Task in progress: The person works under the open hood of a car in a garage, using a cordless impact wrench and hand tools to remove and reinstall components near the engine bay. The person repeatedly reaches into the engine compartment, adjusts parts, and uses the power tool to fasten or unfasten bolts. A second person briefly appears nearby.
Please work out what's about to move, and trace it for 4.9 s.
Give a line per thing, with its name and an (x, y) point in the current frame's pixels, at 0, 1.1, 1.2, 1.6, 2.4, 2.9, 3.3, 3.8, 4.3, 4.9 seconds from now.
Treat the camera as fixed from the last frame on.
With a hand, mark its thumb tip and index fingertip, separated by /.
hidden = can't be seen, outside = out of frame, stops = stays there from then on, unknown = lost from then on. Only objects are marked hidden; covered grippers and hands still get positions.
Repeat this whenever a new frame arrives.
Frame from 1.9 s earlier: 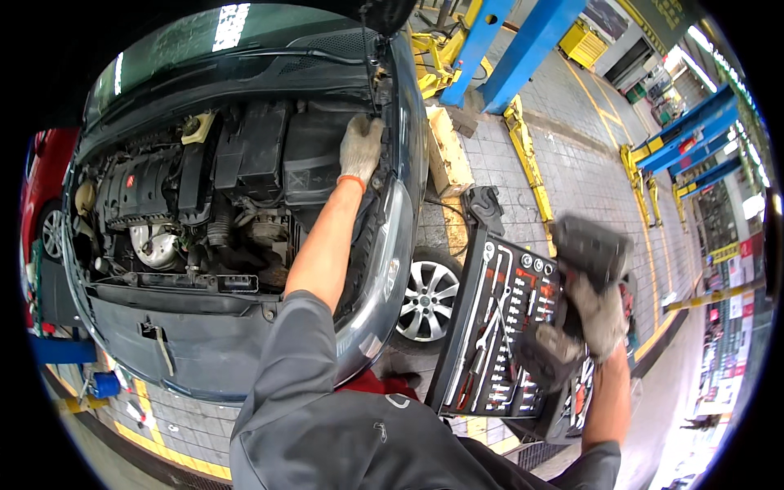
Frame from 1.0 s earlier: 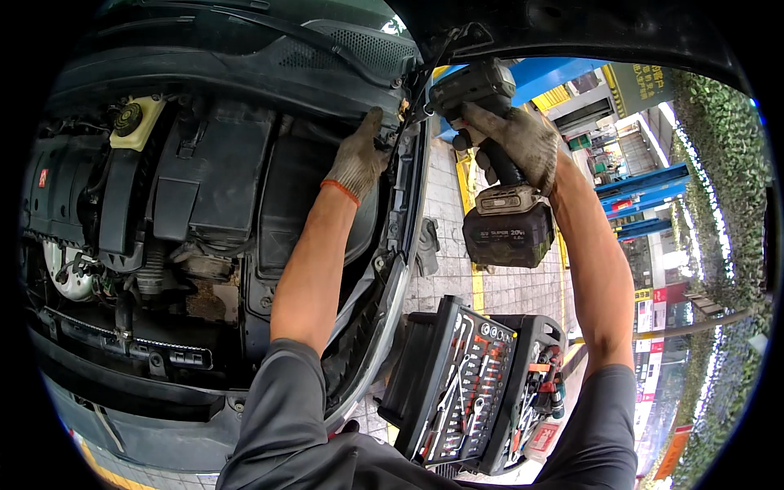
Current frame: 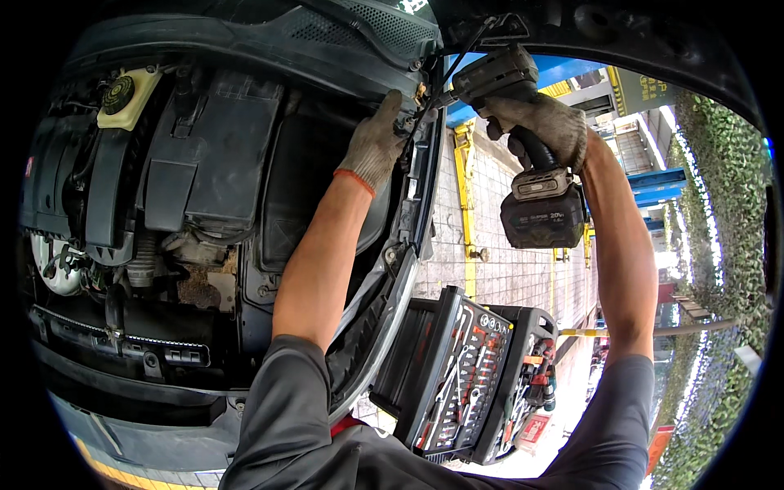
left hand: (398, 94)/(408, 102) (399, 98)/(398, 98) (397, 96)/(399, 99) (394, 95)/(403, 101) (394, 97)/(398, 101) (391, 98)/(398, 100) (401, 101)/(399, 99) (383, 102)/(389, 102) (390, 95)/(391, 97) (383, 92)/(392, 96)
right hand: (492, 110)/(488, 119) (488, 128)/(480, 123) (486, 127)/(479, 124) (490, 126)/(479, 119) (483, 125)/(481, 121) (490, 132)/(473, 115) (479, 121)/(482, 126) (482, 126)/(479, 122) stops

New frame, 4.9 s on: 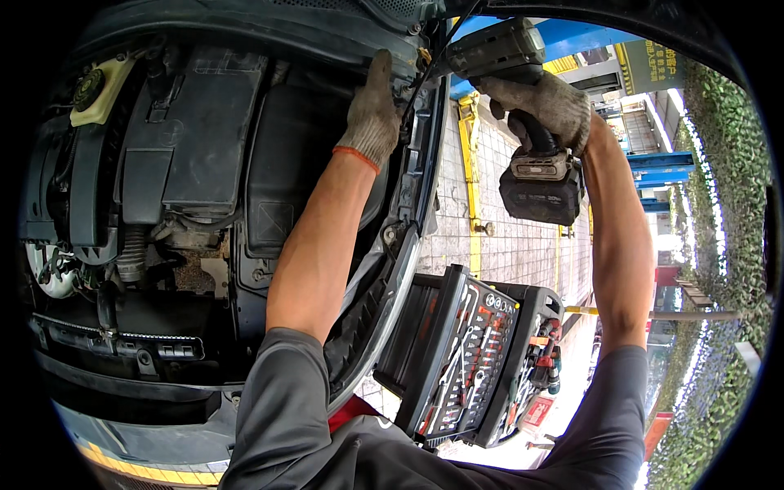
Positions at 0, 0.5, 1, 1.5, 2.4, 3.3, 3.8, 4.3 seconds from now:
black cordless impact wrench: (528, 120) (529, 123) (526, 124) (539, 116) (511, 377) (486, 413) (460, 415) (473, 428)
left hand: (381, 57)/(390, 63) (379, 56)/(397, 58) (378, 57)/(394, 57) (378, 56)/(393, 55) (364, 80)/(370, 81) (411, 118)/(395, 111) (455, 421)/(467, 394) (438, 401)/(430, 386)
right hand: (487, 92)/(482, 89) (481, 90)/(484, 93) (486, 88)/(483, 87) (519, 64)/(508, 77) (504, 370)/(511, 349) (480, 411)/(484, 395) (447, 424)/(453, 404) (461, 435)/(469, 423)

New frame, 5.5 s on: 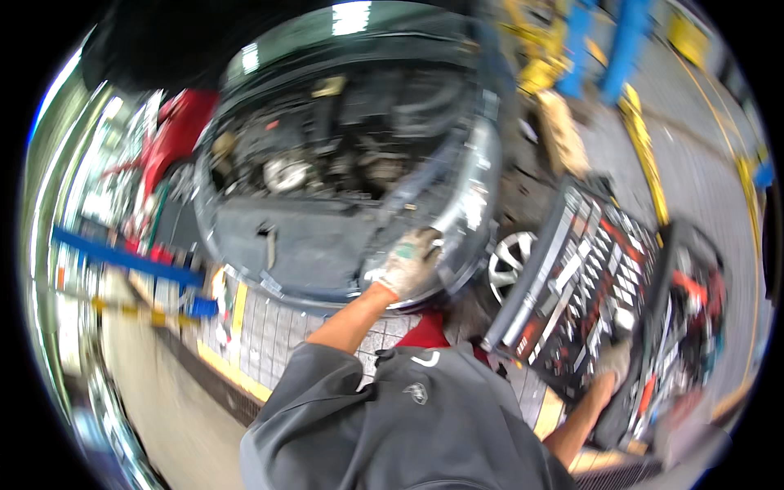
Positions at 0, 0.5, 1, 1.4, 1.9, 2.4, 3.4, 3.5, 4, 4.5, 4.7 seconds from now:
left hand: (440, 241)/(438, 224) (351, 206)/(342, 200) (336, 200)/(332, 198) (334, 215)/(331, 212) (331, 223)/(331, 219) (331, 225)/(331, 222) (331, 165)/(326, 159) (344, 136)/(336, 128) (369, 108)/(358, 97) stops
right hand: (591, 318)/(604, 311) (481, 178)/(494, 160) (394, 127)/(406, 108) (380, 99)/(392, 85) (370, 95)/(390, 79) (378, 104)/(391, 83) (393, 95)/(392, 83) (389, 98)/(388, 88) (383, 104)/(384, 96) (378, 99)/(381, 97) (377, 99)/(379, 98)

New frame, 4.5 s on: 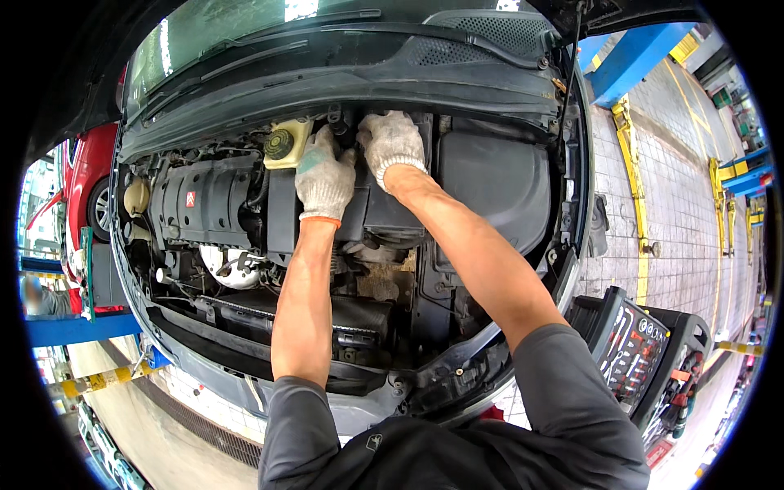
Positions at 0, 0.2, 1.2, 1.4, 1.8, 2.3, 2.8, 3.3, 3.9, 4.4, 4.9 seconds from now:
left hand: (348, 151)/(326, 128) (346, 151)/(326, 128) (362, 137)/(340, 123) (357, 139)/(335, 126) (361, 136)/(338, 121) (368, 134)/(346, 120) (367, 131)/(349, 120) (366, 131)/(348, 118) (360, 132)/(343, 120) (357, 138)/(334, 126) (346, 148)/(323, 139)
right hand: (361, 136)/(365, 128) (359, 133)/(362, 129) (311, 79)/(316, 74) (313, 67)/(323, 65) (337, 96)/(341, 90) (333, 96)/(344, 76) (354, 111)/(364, 97) (361, 108)/(380, 98) (346, 107)/(364, 102) (493, 237)/(496, 224) (522, 305)/(527, 286)

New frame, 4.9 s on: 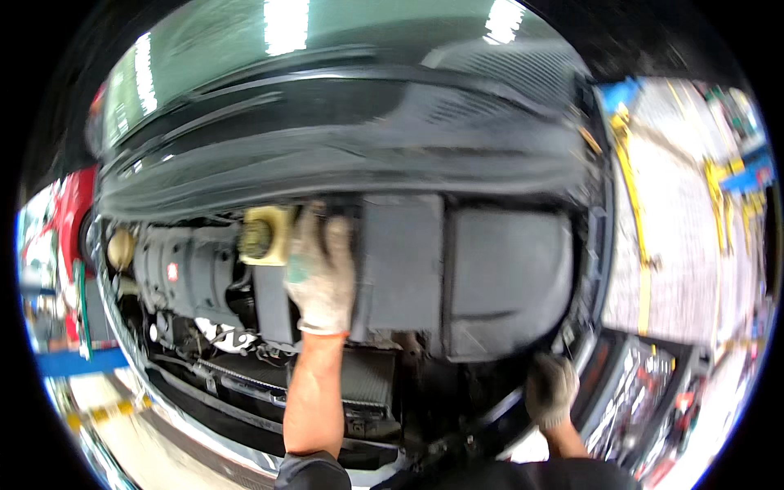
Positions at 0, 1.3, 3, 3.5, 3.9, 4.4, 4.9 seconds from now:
left hand: (328, 221)/(300, 208) (427, 390)/(410, 361) (352, 407)/(337, 395) (351, 399)/(344, 396) (357, 404)/(349, 400) (362, 407)/(350, 403) (365, 409)/(354, 407)
right hand: (532, 363)/(537, 347) (609, 378)/(615, 371) (658, 343)/(665, 310) (331, 156)/(336, 110) (302, 134)/(303, 99) (277, 131)/(306, 95) (281, 141)/(315, 98)

